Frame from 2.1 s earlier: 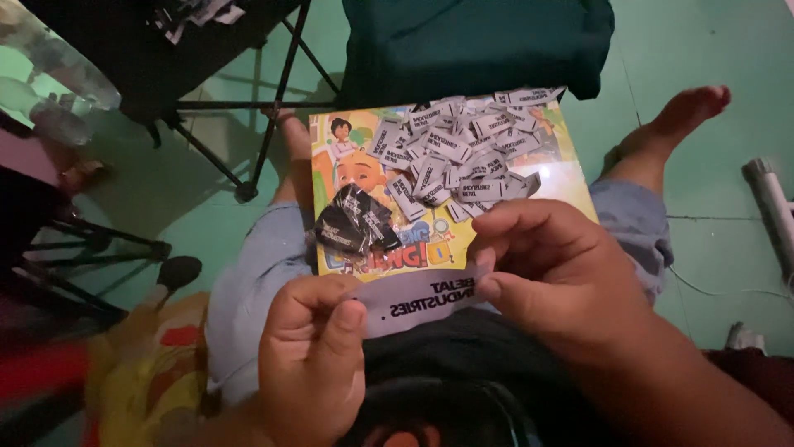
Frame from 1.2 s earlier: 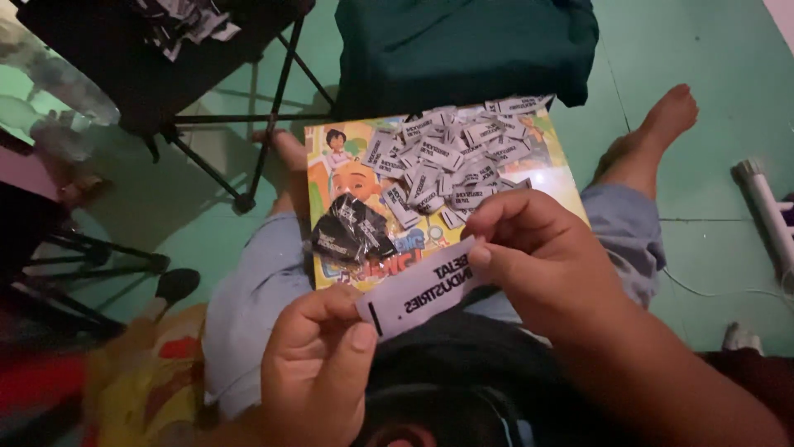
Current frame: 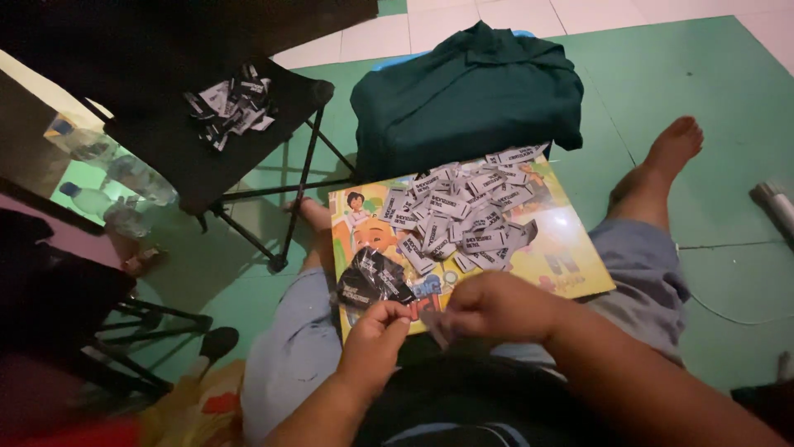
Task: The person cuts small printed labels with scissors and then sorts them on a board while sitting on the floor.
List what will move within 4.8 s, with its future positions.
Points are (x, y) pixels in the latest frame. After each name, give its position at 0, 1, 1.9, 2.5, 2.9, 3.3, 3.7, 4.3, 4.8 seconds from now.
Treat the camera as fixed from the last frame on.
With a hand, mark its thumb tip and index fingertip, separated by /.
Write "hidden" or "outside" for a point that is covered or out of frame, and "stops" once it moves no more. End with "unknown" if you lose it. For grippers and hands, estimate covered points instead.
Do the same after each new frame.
grey printed label with black reverse: hidden hidden hidden hidden hidden hidden hidden (459, 218) (452, 334)
left hand: (406, 322)/(409, 319) (366, 317)/(385, 318) (377, 330)/(409, 315) (376, 334)/(403, 300) (366, 326)/(387, 297) (377, 326)/(407, 306) (366, 329)/(394, 294) (368, 333)/(391, 302) (389, 368)/(419, 348)
right hand: (447, 320)/(462, 326) (416, 326)/(404, 296) (422, 324)/(417, 310) (419, 324)/(430, 308) (425, 320)/(431, 313) (412, 324)/(419, 312) (414, 303)/(406, 284) (476, 213)/(477, 213) (474, 322)/(474, 311)

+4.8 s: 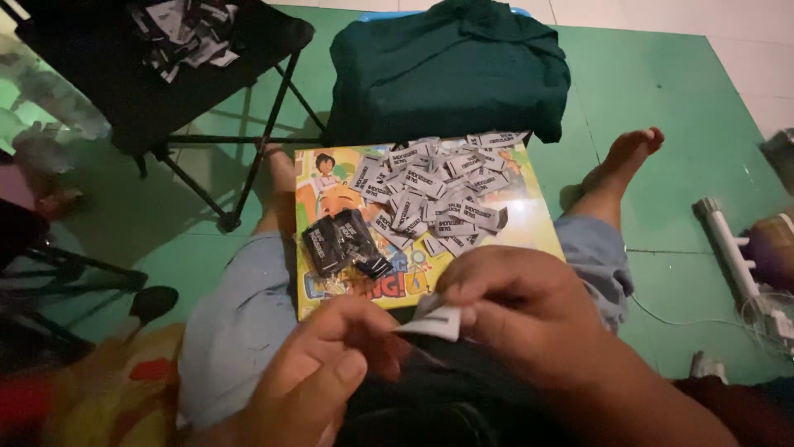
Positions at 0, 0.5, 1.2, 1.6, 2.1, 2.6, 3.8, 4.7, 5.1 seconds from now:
grey printed label with black reverse: (431, 323) (402, 370) (385, 362) (381, 368) (408, 314) (411, 305) (409, 312) (379, 327) (396, 320)
left hand: (359, 356)/(391, 334) (389, 384)/(393, 358) (368, 355)/(360, 339) (382, 345)/(380, 343) (361, 322)/(363, 313) (368, 331)/(353, 298) (358, 335)/(349, 300) (332, 337)/(314, 322) (341, 335)/(320, 323)
right hand: (457, 312)/(457, 301) (446, 396)/(418, 387) (395, 369)/(398, 358) (386, 407)/(411, 399) (438, 309)/(443, 301) (445, 294)/(449, 286) (446, 282)/(449, 287) (420, 303)/(426, 305) (437, 296)/(443, 298)

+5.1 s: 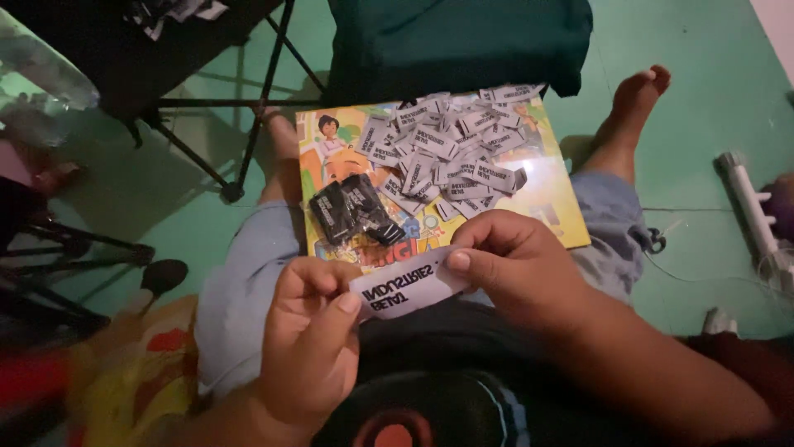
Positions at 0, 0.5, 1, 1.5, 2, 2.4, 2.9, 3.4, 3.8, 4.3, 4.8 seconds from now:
grey printed label with black reverse: (408, 286) (408, 287) (419, 337) (403, 344) (429, 355) (421, 366) (398, 348) (387, 346) (403, 349) (439, 253) (474, 213)
left hand: (352, 301)/(329, 291) (368, 286)/(373, 286) (389, 307)/(390, 307) (391, 315)/(393, 326) (411, 333)/(411, 331) (428, 362)/(423, 338) (398, 337)/(405, 333) (406, 340)/(401, 333) (421, 350)/(400, 330) (435, 329)/(434, 323) (335, 170)/(322, 162)
right hand: (451, 260)/(457, 262) (441, 273)/(446, 272) (446, 358)/(433, 337) (413, 352)/(423, 352) (448, 385)/(450, 352) (413, 375)/(440, 387) (403, 367)/(419, 376) (414, 411)/(415, 379) (418, 352)/(437, 353) (457, 240)/(465, 245) (465, 189)/(486, 186)

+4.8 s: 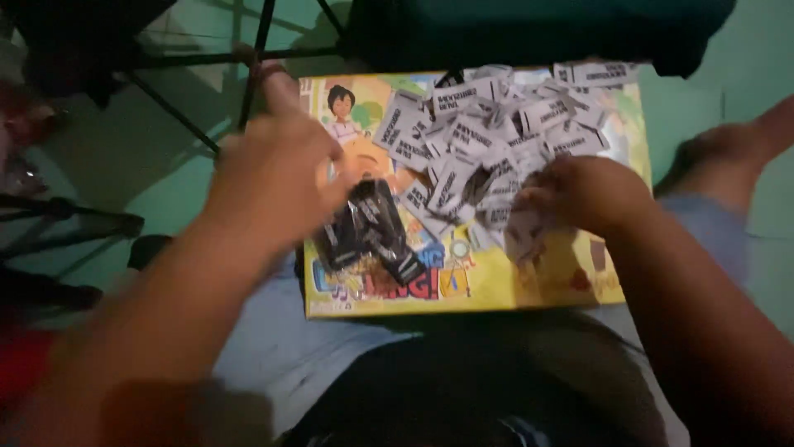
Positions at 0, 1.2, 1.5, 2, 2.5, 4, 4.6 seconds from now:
bunch of black and grey labels: hidden hidden outside outside (379, 134) (391, 259) (402, 254)
left hand: (353, 180)/(337, 163) (247, 42)/(193, 62) outside (240, 21)/(231, 20) (380, 135)/(380, 150) (391, 290)/(390, 233) (372, 283)/(394, 251)
right hand: (520, 200)/(546, 193) (471, 212)/(467, 203) (477, 188)/(481, 192) (467, 195)/(472, 197) (478, 175)/(482, 182) (415, 287)/(408, 231) (411, 264)/(397, 228)

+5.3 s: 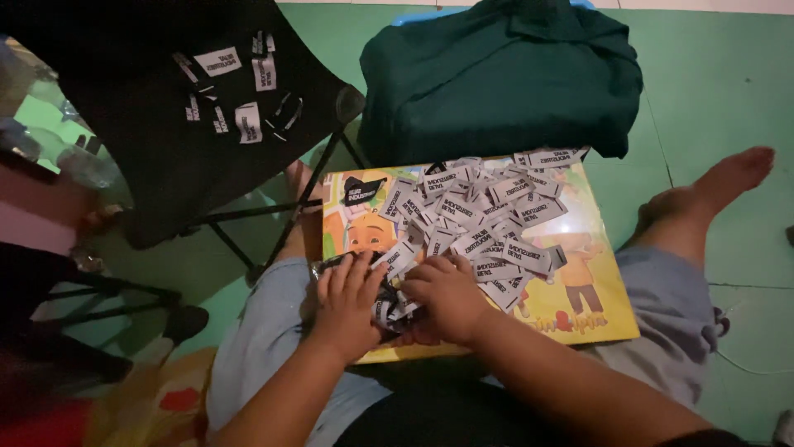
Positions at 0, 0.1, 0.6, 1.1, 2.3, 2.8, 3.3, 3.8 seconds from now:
bunch of black and grey labels: (392, 302) (395, 302) (409, 290) (416, 292) (402, 333) (399, 341) (396, 327) (392, 326)
left hand: (369, 315)/(385, 263) (374, 327)/(390, 266) (394, 295)/(401, 274) (405, 306)/(413, 273) (395, 335)/(405, 308) (404, 337)/(397, 306) (397, 335)/(397, 322) (396, 335)/(388, 315)
right hand: (416, 338)/(405, 292) (415, 338)/(406, 294) (427, 298)/(416, 263) (415, 297)/(407, 294) (411, 346)/(397, 322) (408, 336)/(397, 311) (421, 317)/(418, 301) (425, 311)/(430, 281)

